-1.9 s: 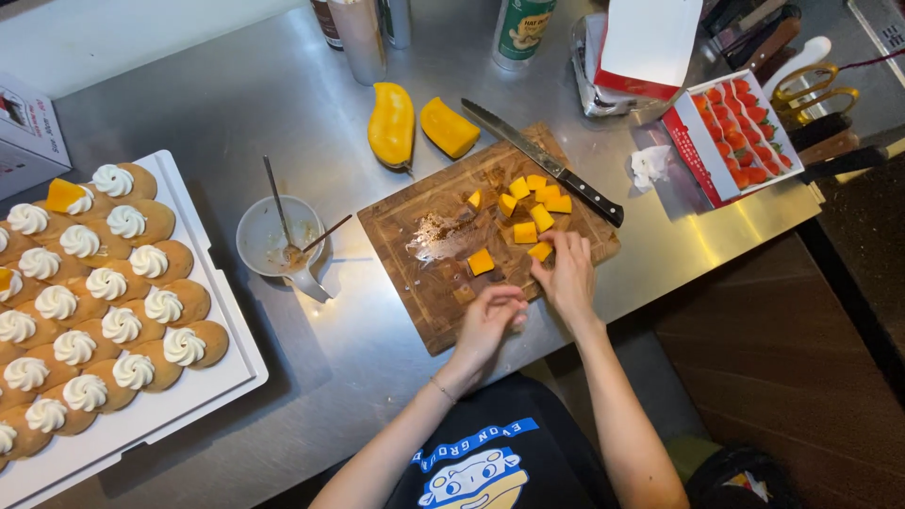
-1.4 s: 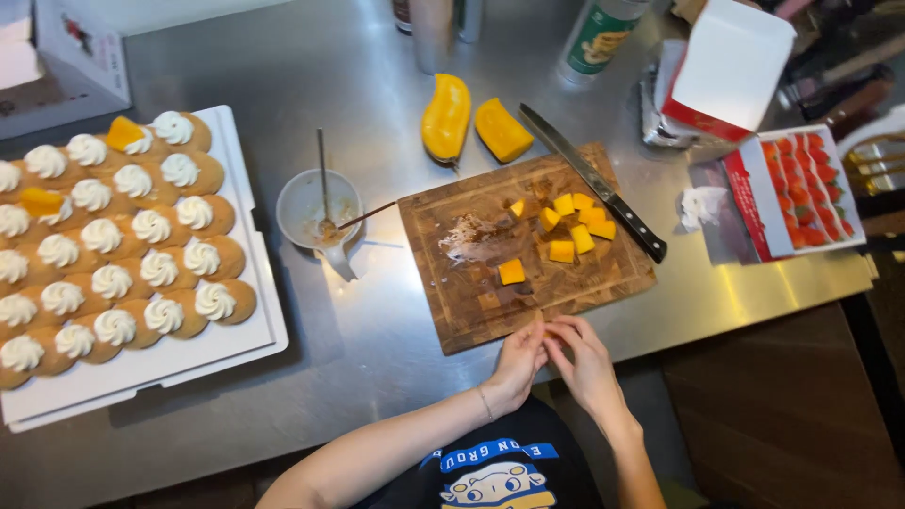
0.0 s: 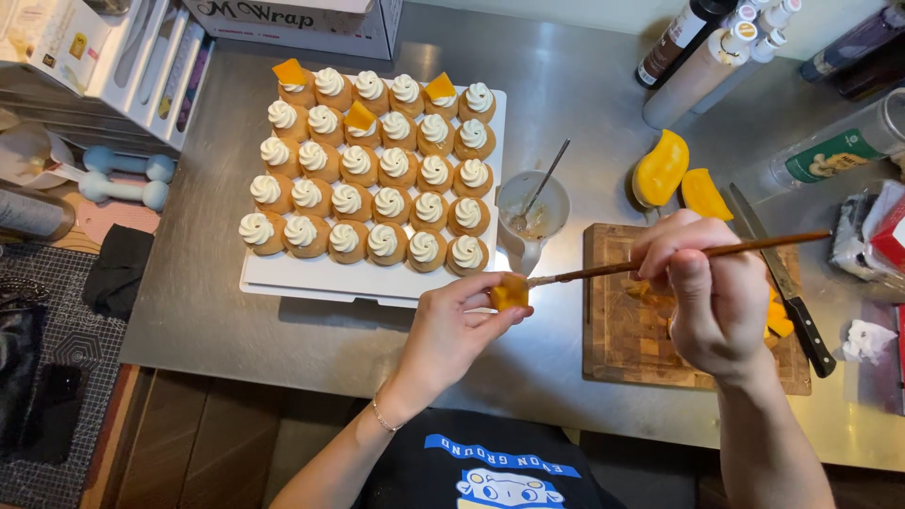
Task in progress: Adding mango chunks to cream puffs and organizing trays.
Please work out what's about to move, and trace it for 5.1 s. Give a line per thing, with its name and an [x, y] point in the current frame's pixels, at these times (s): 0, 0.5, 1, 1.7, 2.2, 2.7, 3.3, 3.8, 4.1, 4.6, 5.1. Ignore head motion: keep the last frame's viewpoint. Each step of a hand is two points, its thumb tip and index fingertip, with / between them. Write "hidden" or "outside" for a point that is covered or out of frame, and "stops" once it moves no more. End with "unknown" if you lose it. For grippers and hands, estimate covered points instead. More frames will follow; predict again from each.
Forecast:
mango chunk: [509, 293] [488, 290] [462, 279] [458, 192] [472, 136] [463, 127] stops
mango chunk: [729, 326] [729, 326] [729, 326] [729, 326] [729, 326] [729, 326] [729, 326] [726, 325] [719, 330] [728, 323] [701, 334]
thin wooden-handled brush: [667, 260] [611, 228] [567, 222] [562, 223] stops
left hand: [520, 313]/[519, 280] [499, 306]/[498, 272] [476, 295]/[469, 246] [422, 256]/[400, 180] [328, 252]/[307, 209] [318, 268]/[304, 232] [617, 351]/[620, 339] [714, 365]/[715, 351] [730, 360]/[720, 327] [729, 327]/[738, 301] [697, 314]/[717, 322]
right hand: [665, 251]/[642, 263] [628, 207]/[605, 228] [568, 217]/[570, 228] [469, 207]/[458, 185] [477, 142]/[475, 125] [486, 138]/[484, 114] [743, 372]/[751, 364] [726, 336]/[743, 314] [722, 344]/[736, 327] [716, 326]/[740, 307] [735, 333]/[720, 319]

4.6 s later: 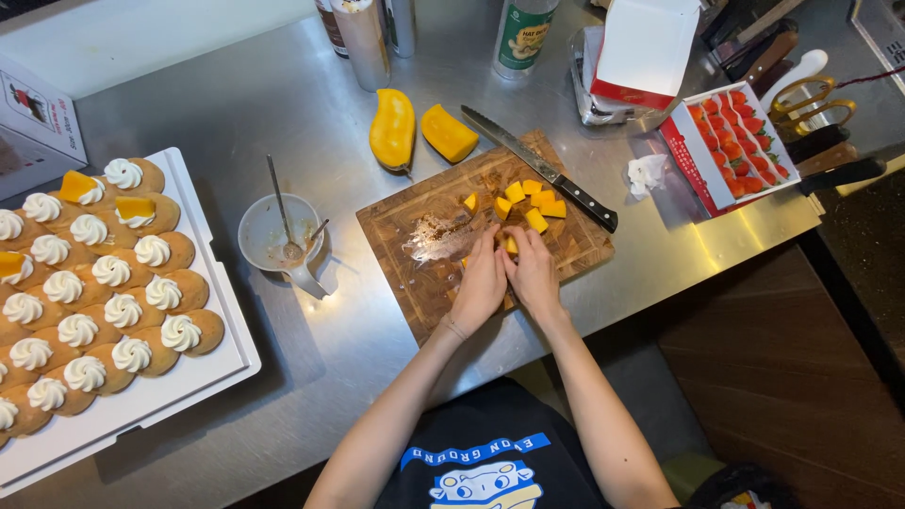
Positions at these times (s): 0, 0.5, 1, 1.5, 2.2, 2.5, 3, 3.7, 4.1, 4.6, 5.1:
mango chunk: [511, 245] [437, 288] [213, 384] [127, 394] [140, 372] [138, 363] [274, 324] [343, 251] stops
thin wooden-handled brush: [312, 236] [312, 236] [312, 236] [235, 252] [304, 287] [273, 284] [281, 270] stops
black-handled serrated knife: [542, 168] [542, 168] [542, 168] [542, 168] [542, 168] [542, 168] [527, 181] [330, 259] [319, 273] [320, 265] [320, 263]
left hand: [498, 253]/[496, 226] [417, 275]/[447, 268] [199, 390]/[232, 355] [138, 402]/[146, 353] [109, 384]/[152, 338] [115, 374]/[150, 328] [253, 306]/[275, 298] [317, 240]/[338, 222] [311, 245]/[326, 230] [326, 249]/[338, 231] [326, 246]/[338, 230]
right hand: [501, 253]/[510, 226] [445, 277]/[435, 269] [323, 271]/[333, 249] [263, 274]/[256, 233] [291, 282]/[284, 282] [271, 290]/[267, 286] [537, 212]/[543, 185] [392, 280]/[373, 232] [371, 297]/[348, 266] [371, 291]/[347, 255] [370, 289]/[347, 253]

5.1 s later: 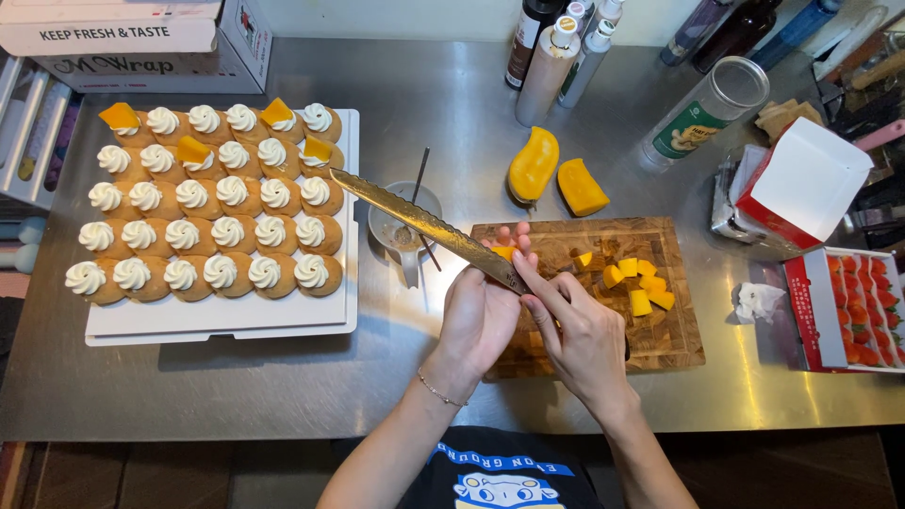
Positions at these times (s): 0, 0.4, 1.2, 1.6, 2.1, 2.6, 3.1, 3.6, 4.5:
mango chunk: [502, 256] [504, 256] [470, 269] [491, 276] [495, 269] [498, 264] [478, 273] [474, 276] [354, 276]
black-handled serrated knife: [477, 256] [483, 250] [697, 294] [599, 259] [472, 269] [478, 259] [696, 289] [673, 299] [655, 302]
left hand: [488, 243]/[504, 233] [494, 243]/[513, 230] [455, 252]/[476, 231] [475, 253]/[504, 236] [486, 260]/[501, 233] [481, 253]/[495, 227] [471, 255]/[480, 236] [460, 268]/[471, 238] [362, 293]/[354, 260]
right hand: [524, 298]/[517, 257] [527, 292]/[523, 253] [687, 312]/[722, 302] [629, 306]/[633, 268] [512, 310]/[513, 265] [518, 300]/[521, 255] [683, 312]/[721, 302] [642, 317]/[669, 302] [469, 209]/[474, 194]

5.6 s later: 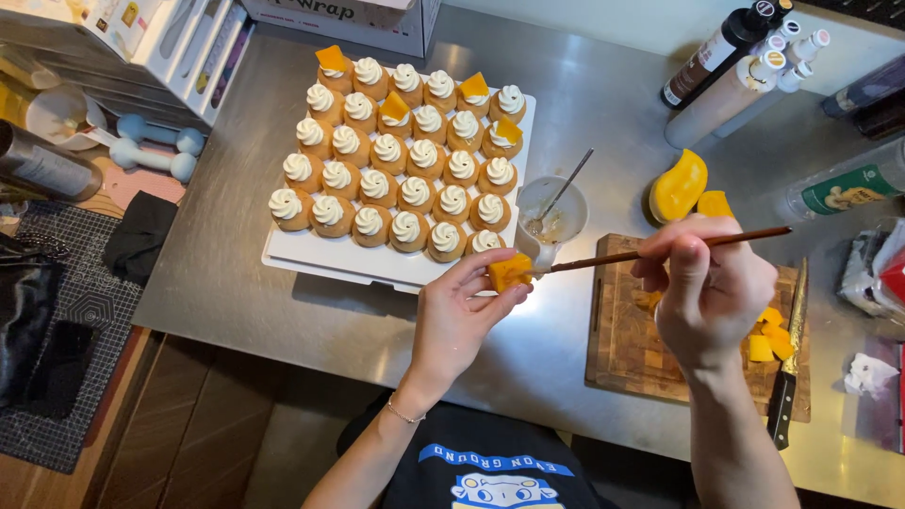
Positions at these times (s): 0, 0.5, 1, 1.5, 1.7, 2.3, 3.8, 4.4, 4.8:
mango chunk: [511, 273] [464, 265] [399, 239] [388, 236] [389, 226] [365, 189] [343, 144] [355, 134] [355, 134]
thin wooden-handled brush: [653, 252] [581, 208] [504, 231] [523, 229] [651, 201] [614, 215] stops
left hand: [521, 295]/[514, 253] [475, 287]/[468, 242] [406, 261]/[404, 219] [391, 247]/[403, 212] [375, 224]/[404, 208] [358, 208]/[352, 172] [249, 197]/[231, 178] [235, 211]/[214, 191] [436, 284]/[473, 269]
right hand: [688, 238]/[661, 242] [618, 167]/[605, 199] [537, 212]/[536, 228] [575, 216]/[551, 230] [740, 218]/[683, 225] [446, 201]/[450, 164] [362, 155]/[353, 143] [373, 132]/[371, 94] [678, 321]/[681, 322]

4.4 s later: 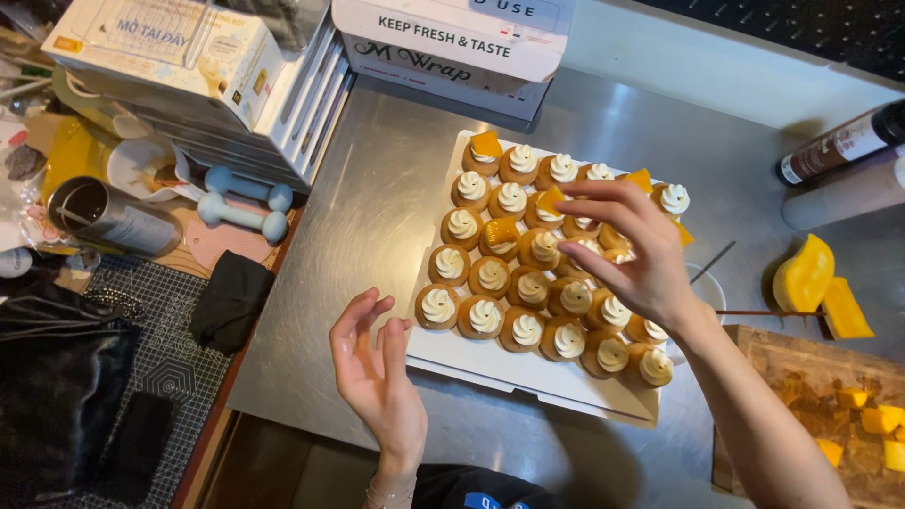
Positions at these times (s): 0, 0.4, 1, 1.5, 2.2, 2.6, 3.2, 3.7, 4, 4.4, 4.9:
mango chunk: outside outside outside outside outside outside outside [901, 466] [824, 499] [806, 486] outside
left hand: [398, 326]/[374, 302] [669, 449]/[681, 414] outside/[880, 498] [879, 460]/[872, 441] [836, 456]/[830, 436] outside outside [904, 481]/outside [787, 471]/[792, 490] [762, 453]/[760, 465] [748, 469]/[765, 484]
right hand: [565, 250]/[569, 210] [844, 438]/[844, 439] outside [871, 418]/[895, 414] outside outside outside [899, 479]/outside outside/[868, 498] outside/[869, 503] outside

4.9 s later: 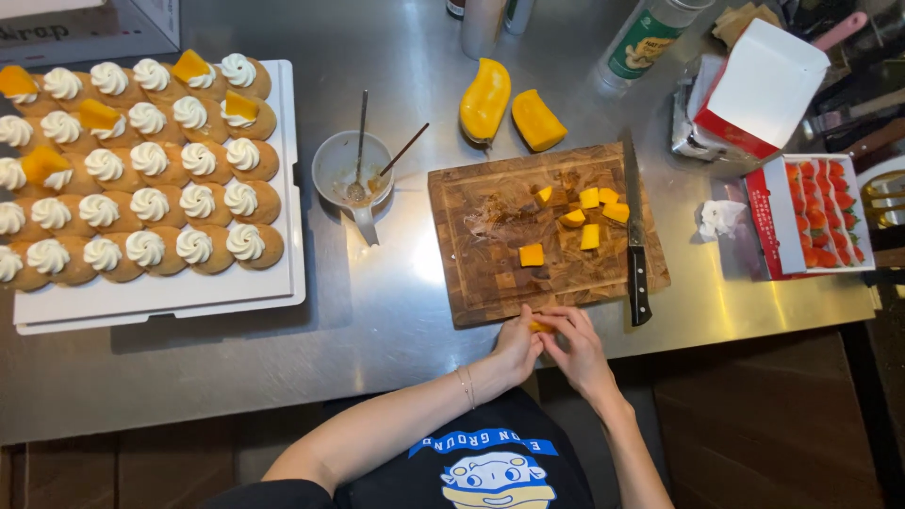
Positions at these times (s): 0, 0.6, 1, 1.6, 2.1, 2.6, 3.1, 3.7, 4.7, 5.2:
mango chunk: [540, 325] [343, 308] [198, 344] [95, 280] [74, 274] [63, 261] [67, 241] [111, 145] [141, 156] [77, 130]
thin wooden-handled brush: [399, 156] [409, 157] [382, 172] [186, 274] [143, 294] [350, 184] [380, 190] [395, 177] stops
left hand: [523, 305]/[545, 311] [328, 316]/[351, 290] [187, 353]/[211, 324] [64, 282]/[122, 249] [58, 284]/[105, 247] [56, 269]/[101, 234] [76, 250]/[102, 216] [111, 157]/[102, 126] [144, 169]/[144, 159] [168, 223]/[166, 180]
right hand: [545, 336]/[543, 316] [398, 154]/[418, 133] [369, 168]/[376, 171] [124, 280]/[166, 276] [67, 305]/[128, 285] [332, 173]/[325, 193] [363, 173]/[374, 193] [159, 157]/[158, 139] [177, 166]/[175, 139] [585, 229]/[583, 213]

